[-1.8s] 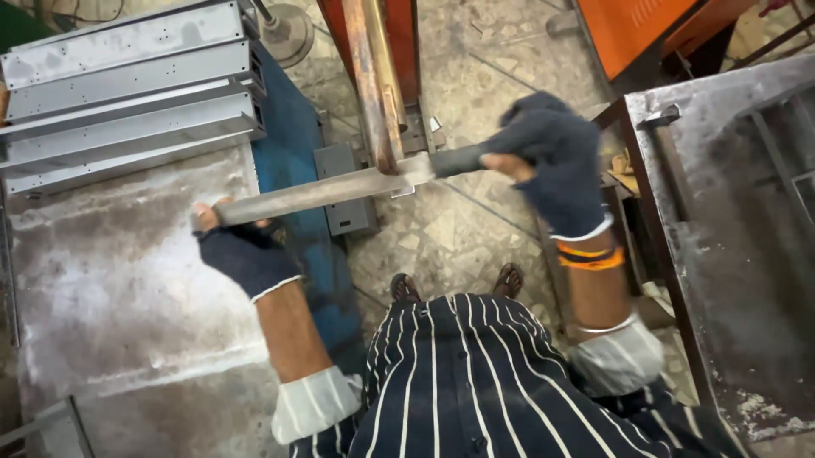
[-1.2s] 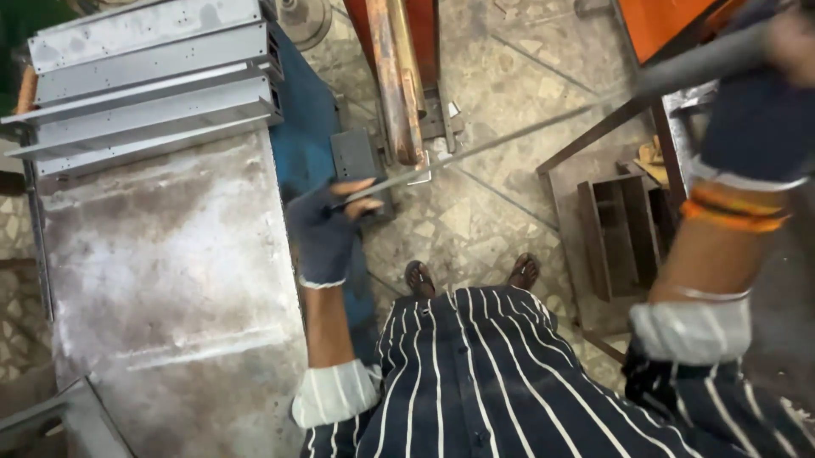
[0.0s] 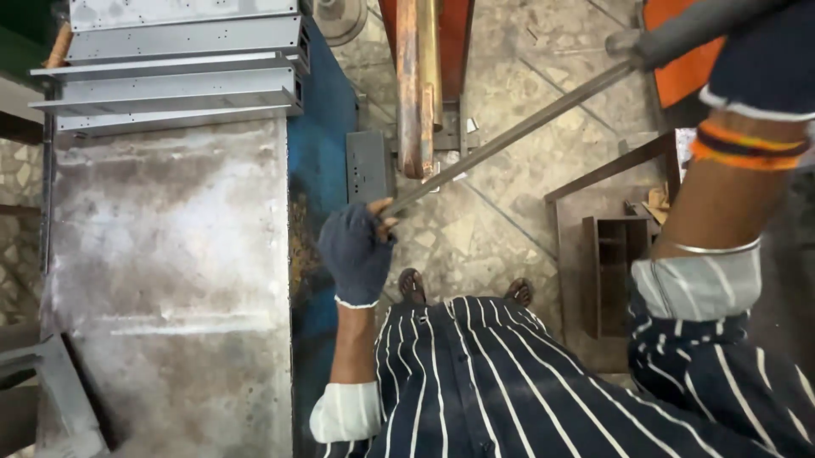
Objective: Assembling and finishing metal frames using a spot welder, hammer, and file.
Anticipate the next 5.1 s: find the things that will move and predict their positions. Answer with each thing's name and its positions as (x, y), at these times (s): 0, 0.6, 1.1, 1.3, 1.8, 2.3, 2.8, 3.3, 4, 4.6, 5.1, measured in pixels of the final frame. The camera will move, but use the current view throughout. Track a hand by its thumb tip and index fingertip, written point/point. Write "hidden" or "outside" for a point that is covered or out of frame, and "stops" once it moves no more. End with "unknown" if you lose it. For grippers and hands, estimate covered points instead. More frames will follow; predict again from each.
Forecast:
long flat metal file with dark grey handle: (528, 125) (495, 183) (441, 203) (468, 194) (455, 155) (435, 157) (431, 156) (490, 134) (496, 148) (470, 176) (490, 143)
left hand: (383, 220)/(381, 210) (330, 147)/(327, 154) (330, 52)/(348, 96) (347, 69)/(357, 112) (327, 189)/(326, 194) (340, 239)/(332, 243) (341, 261)/(341, 264) (408, 250)/(400, 251) (413, 223)/(397, 226) (400, 244)/(386, 251) (439, 234)/(425, 238)
right hand: (705, 32)/(695, 47) (700, 202)/(667, 188) (520, 323)/(522, 257) (577, 293)/(582, 247) (557, 154)/(534, 141) (454, 150)/(464, 150) (462, 116)/(472, 120) (518, 91)/(520, 89) (623, 13)/(630, 15) (553, 76)/(563, 67) (545, 35)/(547, 31)

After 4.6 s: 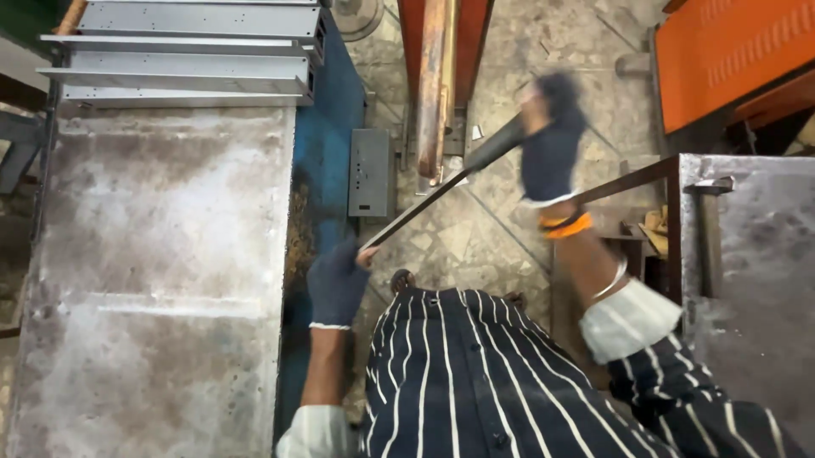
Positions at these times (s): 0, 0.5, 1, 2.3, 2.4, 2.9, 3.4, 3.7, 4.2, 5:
long flat metal file with dark grey handle: (443, 188) (466, 157) (458, 169) (490, 130) (487, 156) (473, 175) (463, 185) (480, 179) (483, 193) (437, 195)
left hand: (371, 252)/(357, 258) (413, 244)/(398, 248) (406, 245)/(393, 256) (415, 218)/(400, 225) (410, 222)/(393, 227) (394, 209)/(380, 208) (383, 210)/(364, 212) (392, 197)/(376, 190) (389, 204)/(368, 199) (361, 219)/(341, 218)
right hand: (529, 94)/(540, 86) (521, 52)/(524, 49) (516, 56)/(525, 46) outside/(580, 21) (599, 24)/(597, 36) (615, 101)/(631, 77) (603, 129)/(593, 132) (614, 130)/(615, 131) (610, 155)/(607, 158) (549, 156)/(541, 166)

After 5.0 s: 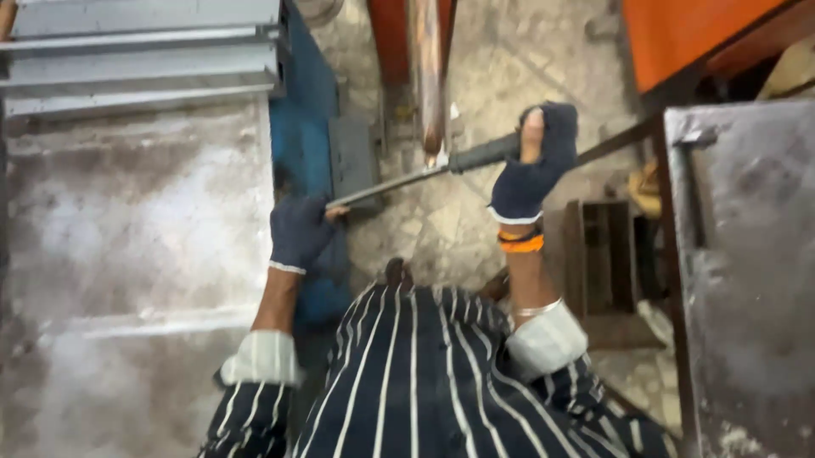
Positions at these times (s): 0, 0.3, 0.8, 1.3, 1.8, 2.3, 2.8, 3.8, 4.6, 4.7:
long flat metal file with dark grey handle: (424, 173) (512, 161) (499, 158) (470, 162) (427, 169) (431, 169) (434, 181) (406, 167) (390, 143) (409, 169)
left hand: (347, 212)/(326, 214) (399, 191)/(376, 188) (390, 191)/(367, 189) (365, 188)/(335, 190) (343, 140)/(311, 133) (368, 99)/(341, 79) (388, 123)/(365, 92) (362, 90)/(351, 91) (341, 64)/(337, 64) (365, 85)/(353, 86)
right hand: (537, 111)/(529, 124) (714, 96)/(690, 111) (671, 84)/(662, 89) (614, 102)/(601, 121) (527, 180)/(520, 189) (482, 217)/(481, 231) (485, 261)/(472, 262) (481, 250)/(472, 258) (459, 221)/(457, 239) (475, 245)/(464, 251)

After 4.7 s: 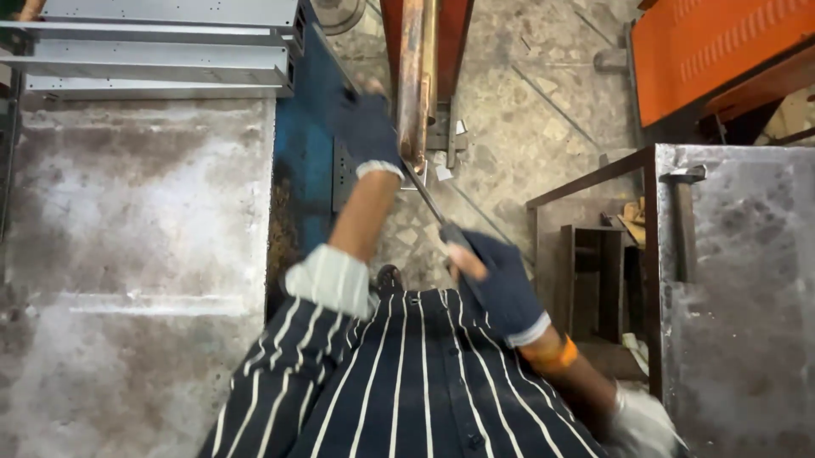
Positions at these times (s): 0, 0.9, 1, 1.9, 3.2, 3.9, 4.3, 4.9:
long flat metal file with dark grey handle: (402, 165) (397, 144) (403, 163) (404, 148) (371, 142) (402, 150) (380, 124) (400, 123)
left hand: (374, 81)/(363, 80) (396, 59)/(394, 57) (405, 74)/(401, 72) (444, 49)/(429, 61) (284, 115)/(294, 131) (355, 77)/(362, 80) (348, 38)/(346, 63) (340, 130)/(349, 129)
right hand: (452, 245)/(442, 251) (402, 244)/(395, 240) (399, 253)/(392, 246) (384, 218)/(377, 208) (453, 150)/(452, 153) (466, 230)/(463, 207) (429, 219)/(430, 197) (514, 77)/(495, 59)

